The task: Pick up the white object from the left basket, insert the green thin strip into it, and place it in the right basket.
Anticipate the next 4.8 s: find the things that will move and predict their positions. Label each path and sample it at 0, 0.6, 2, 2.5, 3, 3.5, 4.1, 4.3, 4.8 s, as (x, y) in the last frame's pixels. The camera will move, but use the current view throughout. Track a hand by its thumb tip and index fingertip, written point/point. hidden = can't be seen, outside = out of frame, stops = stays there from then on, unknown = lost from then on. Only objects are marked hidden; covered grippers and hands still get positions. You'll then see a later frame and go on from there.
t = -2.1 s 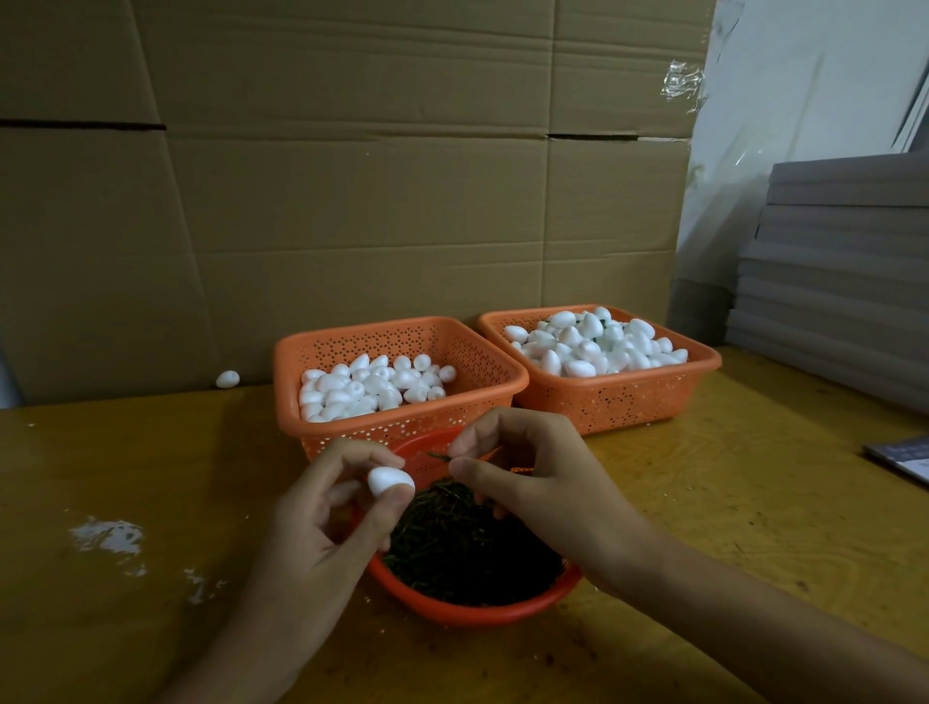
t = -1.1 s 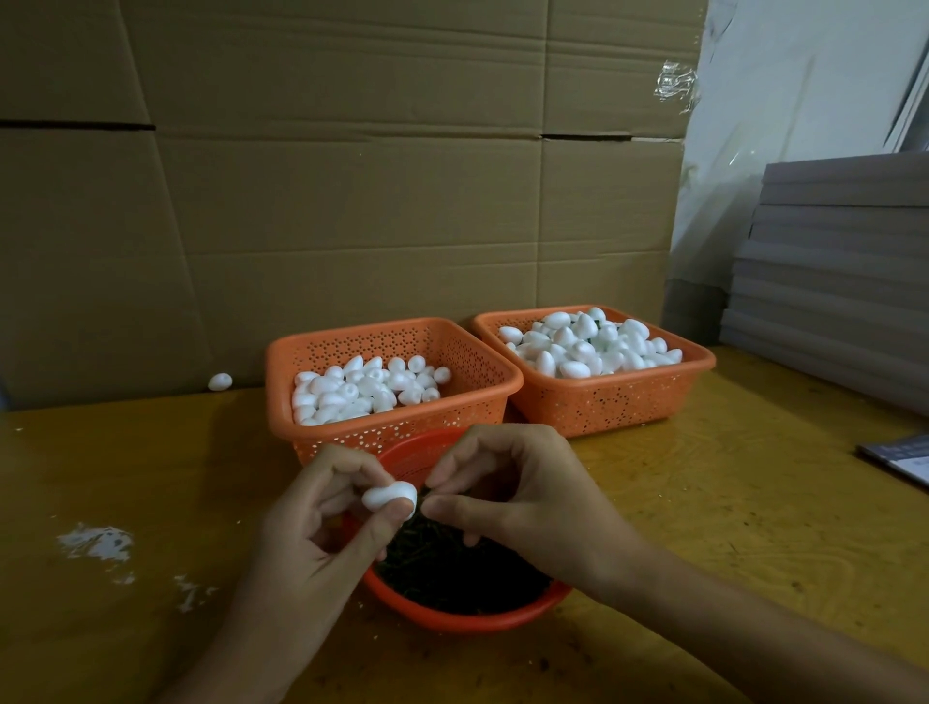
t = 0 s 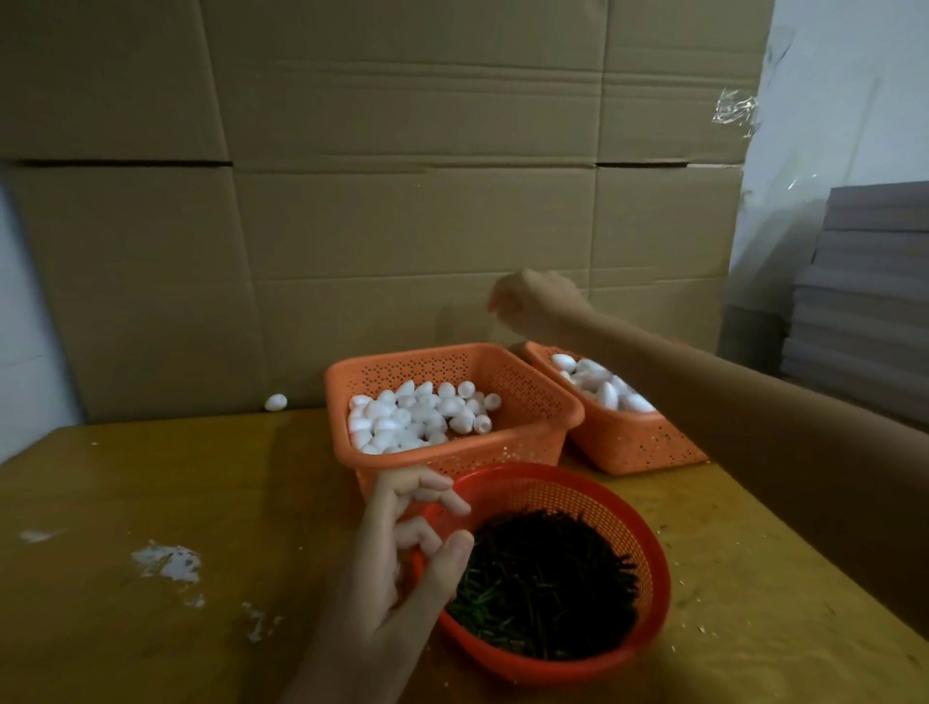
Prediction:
white foam egg: hidden hidden (476, 523) (469, 521) (464, 522) (464, 524) (458, 518) (454, 517) (465, 525)
left hand: (468, 540)/(455, 484) (471, 542)/(460, 493) (473, 537)/(492, 504) (476, 535)/(490, 506) (469, 546)/(483, 511) (480, 550)/(484, 509) (479, 535)/(465, 501) (473, 539)/(457, 500) (484, 553)/(473, 512)
right hand: (506, 311)/(491, 314) (424, 436)/(409, 425) (509, 581)/(501, 550) (512, 604)/(497, 578) (511, 583)/(499, 561) (512, 568)/(496, 551) (505, 547)/(509, 528) (510, 530)/(507, 518) (508, 534)/(508, 501)

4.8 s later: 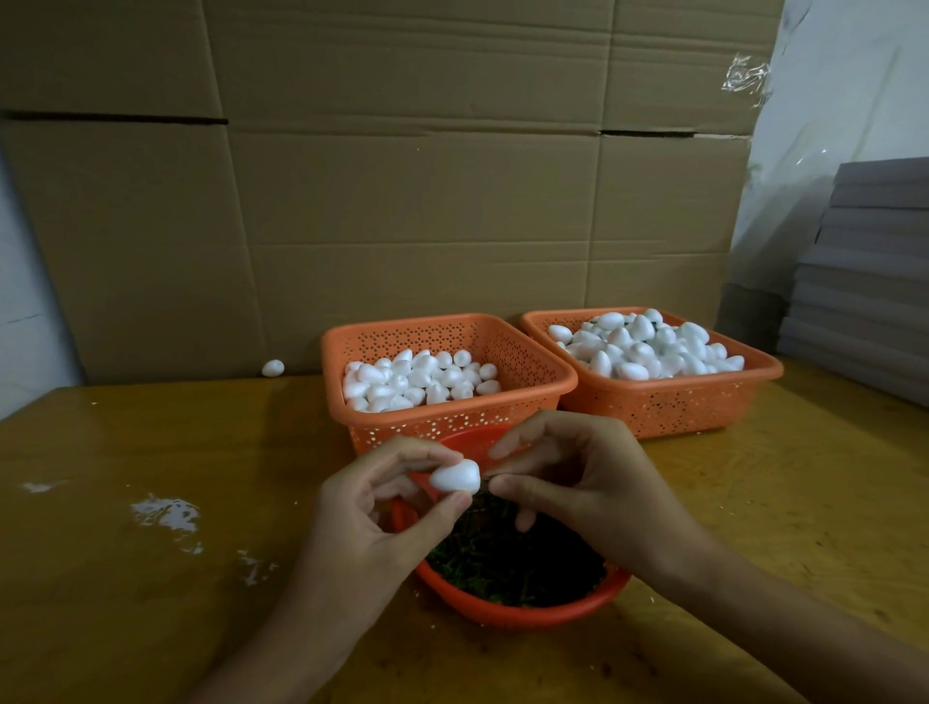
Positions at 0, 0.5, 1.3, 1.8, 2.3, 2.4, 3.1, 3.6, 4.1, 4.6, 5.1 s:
white foam egg: hidden hidden hidden hidden (448, 343) (448, 342) (485, 489) (474, 491) (468, 476) (484, 479) (475, 484)
left hand: (473, 505)/(463, 465) (470, 508)/(472, 462) (485, 512)/(458, 436) (478, 512)/(463, 455) (480, 509)/(457, 438) (483, 510)/(449, 411) (499, 516)/(489, 475) (478, 521)/(483, 478) (469, 479)/(488, 467) (489, 480)/(506, 475) (487, 489)/(480, 461)
right hand: (497, 488)/(499, 458) (488, 490)/(500, 467) (583, 283)/(573, 284) (418, 386)/(417, 377) (451, 341)/(425, 305) (441, 327)/(427, 282) (480, 505)/(496, 470) (505, 548)/(486, 525) (509, 483)/(478, 469) (516, 495)/(508, 490) (542, 479)/(512, 445)

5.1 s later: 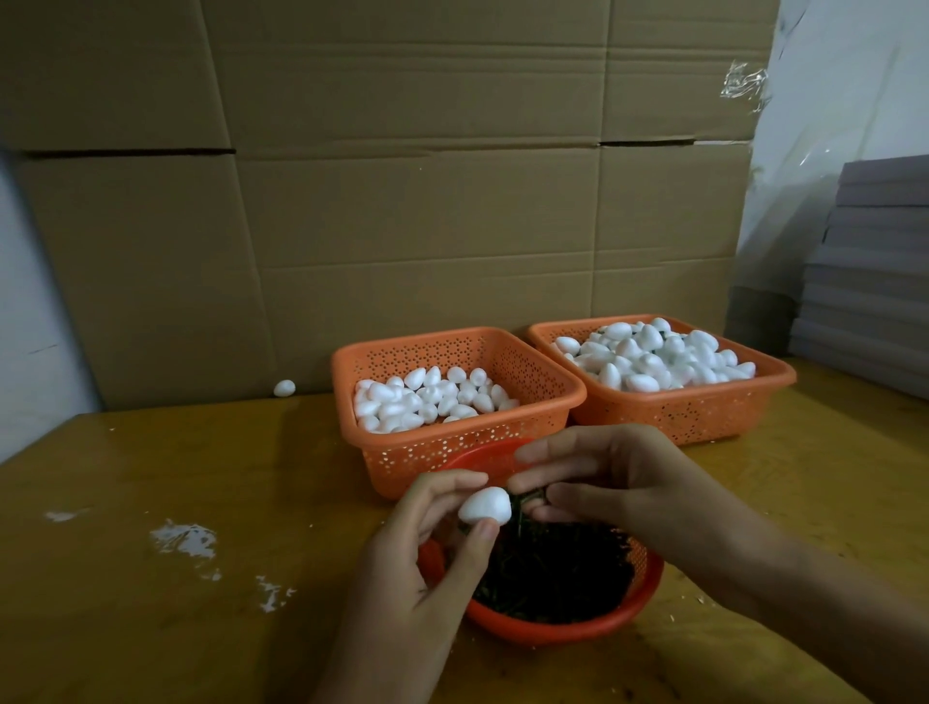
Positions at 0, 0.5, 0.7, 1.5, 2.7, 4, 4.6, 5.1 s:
white foam egg: (486, 507) (495, 513) (493, 514) (482, 501) (487, 506) (642, 308) hidden hidden
thin green strip: (533, 498) (527, 510) (522, 519) (519, 511) (525, 499) hidden hidden hidden
left hand: (498, 512)/(490, 483) (505, 526)/(492, 494) (500, 538)/(495, 499) (490, 526)/(482, 490) (489, 544)/(487, 495) (491, 550)/(486, 490) unknown
right hand: (553, 498)/(522, 464) (541, 519)/(519, 486) (529, 526)/(502, 504) (540, 505)/(532, 489) (544, 502)/(554, 488) (650, 295)/(661, 277) unknown

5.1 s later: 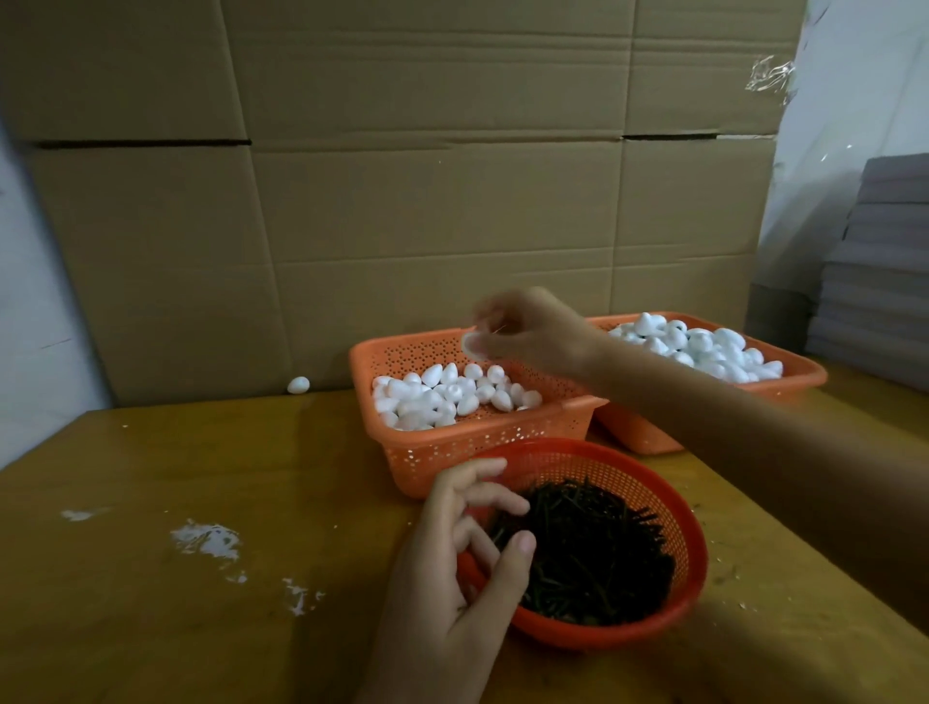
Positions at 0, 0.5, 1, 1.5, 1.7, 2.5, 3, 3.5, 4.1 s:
white foam egg: (475, 344) (506, 497) (511, 493) (511, 474) (515, 483) (502, 484) (510, 484) stops
left hand: (548, 554)/(525, 468) (521, 533)/(521, 471) (518, 523)/(525, 466) (523, 486)/(528, 472) (521, 481)/(524, 505) (506, 503)/(524, 473) (513, 502)/(531, 472) stops
right hand: (473, 345)/(471, 337) (528, 486)/(540, 479) (560, 535)/(543, 526) (547, 514)/(531, 498) (553, 528)/(530, 506) (569, 479)/(565, 471) (570, 481)/(564, 470) (575, 529)/(575, 495) (585, 506)/(561, 498)

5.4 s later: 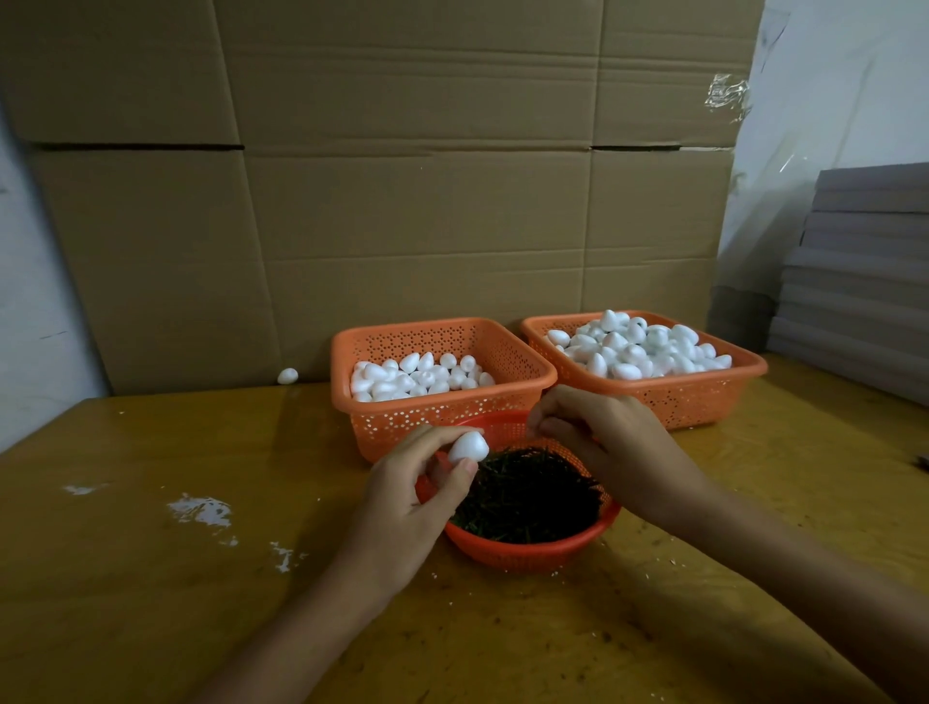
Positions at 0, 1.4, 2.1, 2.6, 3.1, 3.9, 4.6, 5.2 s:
white foam egg: (469, 449) (471, 452) (480, 454) (598, 273) hidden hidden hidden hidden
white foam egg: hidden hidden hidden hidden hidden hidden (477, 425) (475, 449)
thin green strip: hidden (500, 445) (504, 449) (617, 277) hidden hidden hidden hidden
left hand: (474, 453)/(485, 439) (474, 471)/(472, 441) (484, 468)/(486, 432) (480, 465)/(483, 423) (476, 465)/(488, 446) (466, 453)/(483, 453) (462, 456)/(426, 372) (475, 463)/(473, 425)
right hand: (546, 422)/(533, 425) (518, 443)/(512, 445) (516, 452)/(507, 450) (624, 283)/(615, 279) (679, 279)/(650, 274) (464, 391)/(446, 393) (488, 366)/(463, 361) (494, 403)/(469, 392)

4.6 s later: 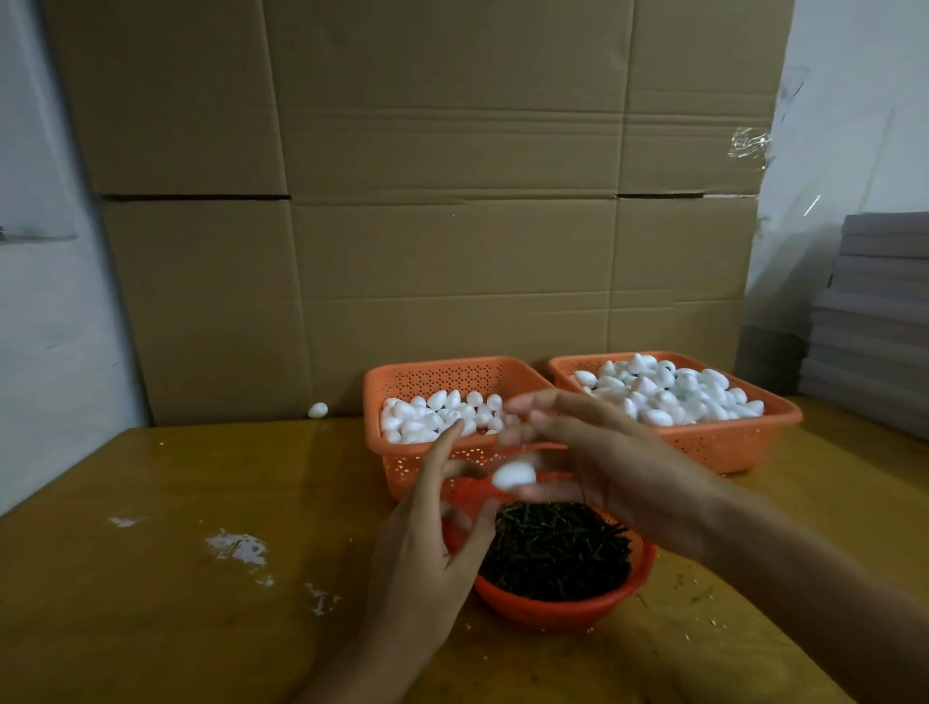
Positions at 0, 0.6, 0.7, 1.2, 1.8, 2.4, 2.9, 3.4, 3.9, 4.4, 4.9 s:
white foam egg: (514, 475) (511, 497) (509, 497) (506, 526) (484, 506) (490, 506) (490, 507) (490, 508) (494, 500) (500, 499) (507, 512)
thin green strip: hidden hidden hidden hidden hidden hidden hidden (527, 521) (527, 505) (531, 492) (528, 508)
left hand: (499, 505)/(466, 422) (510, 511)/(508, 473) (512, 517)/(511, 480) (521, 525)/(495, 550) (507, 514)/(482, 486) (505, 509)/(500, 501) (502, 510)/(497, 497) (503, 509)/(499, 497) (500, 509)/(499, 476) (510, 506)/(502, 484) (517, 518)/(512, 494)
right hand: (526, 417)/(500, 410) (531, 453)/(504, 440) (549, 440)/(524, 433) (571, 567)/(543, 562) (553, 552)/(532, 549) (531, 565)/(556, 551) (548, 539)/(554, 529) (541, 528)/(536, 523) (544, 510)/(547, 501) (549, 498)/(548, 490) (540, 516)/(535, 506)

